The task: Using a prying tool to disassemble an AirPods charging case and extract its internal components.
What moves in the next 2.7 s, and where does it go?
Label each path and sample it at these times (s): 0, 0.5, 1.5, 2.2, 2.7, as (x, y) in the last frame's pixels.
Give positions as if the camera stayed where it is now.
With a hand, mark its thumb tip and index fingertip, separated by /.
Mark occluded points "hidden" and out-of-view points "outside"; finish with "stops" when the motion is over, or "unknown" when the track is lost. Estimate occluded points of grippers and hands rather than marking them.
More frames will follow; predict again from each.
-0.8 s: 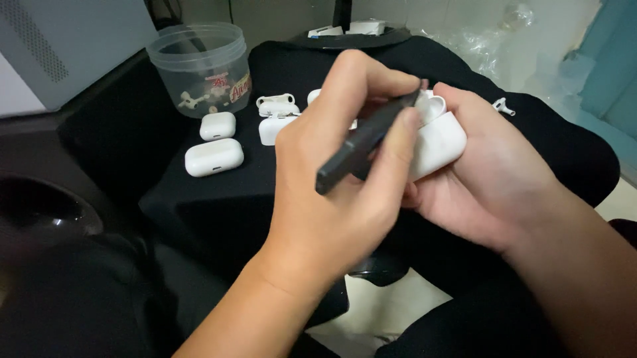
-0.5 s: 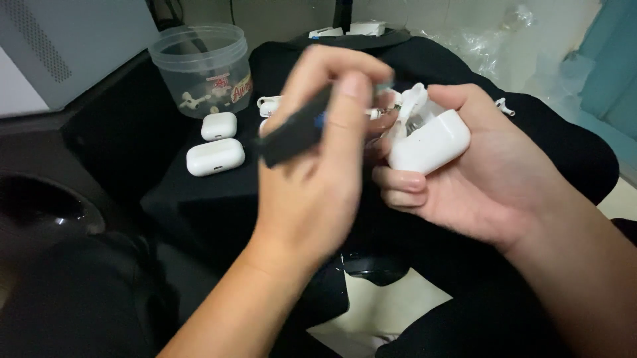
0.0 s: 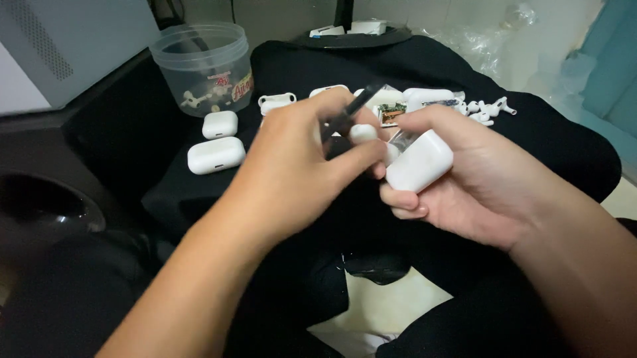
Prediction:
black prying tool: (348, 111) (279, 126) (292, 96) (275, 109) (283, 110)
white charging case body: (420, 162) (429, 150) (409, 181) (430, 152) (441, 145)
white inner lid liner: (366, 136) (298, 152) (308, 151) (308, 151) hidden
white outer lid shell: hidden (406, 126) (330, 119) (315, 164) (300, 130)
left hand: (378, 153)/(358, 148) (296, 159)/(289, 153) (324, 117)/(334, 128) (296, 129)/(305, 131) (315, 152)/(284, 136)
right hand: (391, 125)/(379, 144) (419, 97)/(387, 125) (384, 119)/(339, 141) (416, 118)/(389, 126) (430, 108)/(403, 119)

